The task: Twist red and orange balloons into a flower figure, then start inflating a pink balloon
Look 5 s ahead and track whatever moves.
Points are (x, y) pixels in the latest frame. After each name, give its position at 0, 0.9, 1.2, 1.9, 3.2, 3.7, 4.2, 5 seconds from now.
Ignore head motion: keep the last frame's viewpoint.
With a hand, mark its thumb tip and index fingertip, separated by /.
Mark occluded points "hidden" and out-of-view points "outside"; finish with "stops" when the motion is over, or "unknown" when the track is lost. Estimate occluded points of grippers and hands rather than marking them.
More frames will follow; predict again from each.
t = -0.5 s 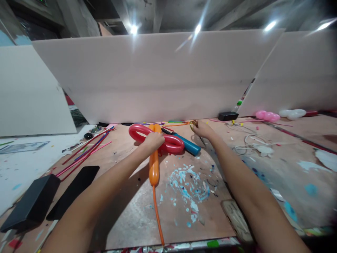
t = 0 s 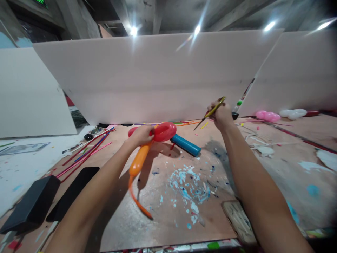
red and orange balloon flower: (150, 139) (163, 140) (167, 138) (174, 141) (186, 144) (155, 115) (156, 121) (155, 121)
scissors with red and yellow handles: (211, 112) (185, 120) (188, 117) (187, 119) (208, 133) stops
left hand: (152, 135)/(153, 135) (158, 124)/(158, 125) (160, 123)/(161, 125) (164, 125)/(165, 126) (183, 152)/(181, 149) (157, 123)/(158, 124) (157, 132)/(154, 135) (157, 128)/(158, 125)
right hand: (211, 98)/(208, 105) (220, 83)/(189, 102) (216, 85)/(197, 106) (215, 89)/(197, 112) (208, 129)/(208, 128) unknown

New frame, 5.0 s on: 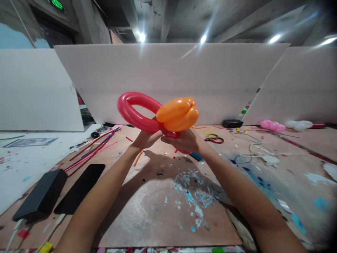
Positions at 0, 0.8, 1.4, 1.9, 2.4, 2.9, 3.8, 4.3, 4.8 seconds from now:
red and orange balloon flower: (164, 123) (148, 107) hidden hidden hidden hidden hidden hidden hidden
blue hand pump: (195, 155) (195, 155) (195, 155) (195, 155) (195, 155) (190, 151) (165, 179) (159, 203) (162, 203)
long pink balloon: (101, 151) (101, 151) (101, 151) (101, 151) (118, 129) (129, 147) (143, 147) (145, 152) (150, 156)

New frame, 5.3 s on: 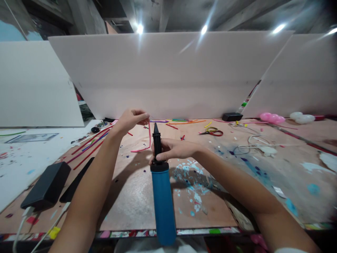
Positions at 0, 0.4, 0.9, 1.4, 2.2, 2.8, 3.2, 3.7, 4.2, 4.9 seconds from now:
blue hand pump: (162, 190) (162, 190) (162, 190) (162, 191) (161, 191) (169, 192) (171, 192) (173, 193) (173, 193) (173, 197)
long pink balloon: (150, 143) (143, 138) (148, 149) (148, 149) (147, 157) (158, 143) (162, 146) (167, 140) (176, 117) (177, 124)
left hand: (151, 115)/(149, 119) (133, 114)/(134, 122) (156, 112)/(156, 111) (161, 117)/(160, 116) (158, 120)/(159, 120) (168, 131)/(180, 112) (170, 137)/(181, 118) (174, 122)/(174, 120) (169, 123)/(176, 121) (165, 131)/(172, 131)
right hand: (155, 161)/(153, 156) (154, 160)/(154, 155) (153, 160)/(151, 157) (153, 161)/(151, 157) (154, 158)/(155, 158) (176, 125)/(180, 121) (180, 125)/(183, 121) (180, 127)/(187, 126) (178, 128)/(189, 127) (182, 135)/(196, 141)

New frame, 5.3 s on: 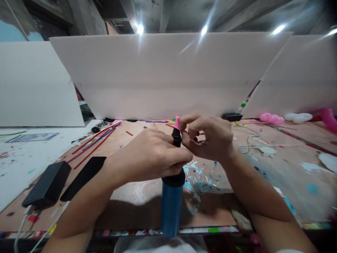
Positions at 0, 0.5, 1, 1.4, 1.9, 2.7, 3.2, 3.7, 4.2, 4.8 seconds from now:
long pink balloon: (177, 123) (174, 123) (173, 123) (172, 122) (176, 118) (179, 117) (184, 98) (190, 97) (185, 98) (190, 101)
left hand: (176, 152)/(177, 159) (174, 123)/(170, 130) (177, 128)/(172, 123) (177, 127)/(170, 128) (178, 132)/(172, 127) (177, 128)/(173, 123) (174, 129)/(174, 127) (172, 129)/(177, 129) (169, 129)/(175, 128) (180, 137)/(180, 129)
right hand: (185, 133)/(193, 139) (180, 132)/(184, 133) (179, 131)/(176, 130) (173, 132)/(170, 121) (178, 119)/(175, 113) (178, 116)/(181, 111) (180, 134)/(180, 130) (177, 130)/(179, 127) (177, 135)/(180, 132) (182, 137)/(183, 134)

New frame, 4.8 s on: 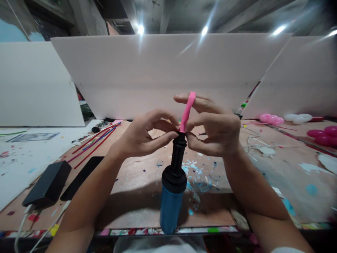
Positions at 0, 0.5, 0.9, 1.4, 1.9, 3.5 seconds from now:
blue hand pump: (173, 191) (171, 193) (171, 193) (171, 197) (171, 201) (157, 154)
long pink balloon: (190, 101) (186, 102) (186, 103) (191, 104) (191, 110) (140, 131)
left hand: (180, 137)/(180, 130) (177, 135)/(169, 134) (176, 136)/(161, 140) (187, 147)/(156, 151) (179, 148)/(152, 160) (138, 105)/(138, 106)
right hand: (182, 137)/(183, 134) (177, 138)/(180, 134) (177, 140)/(179, 135) (178, 145)/(184, 144) (182, 157)/(185, 152) (154, 135)/(149, 147)

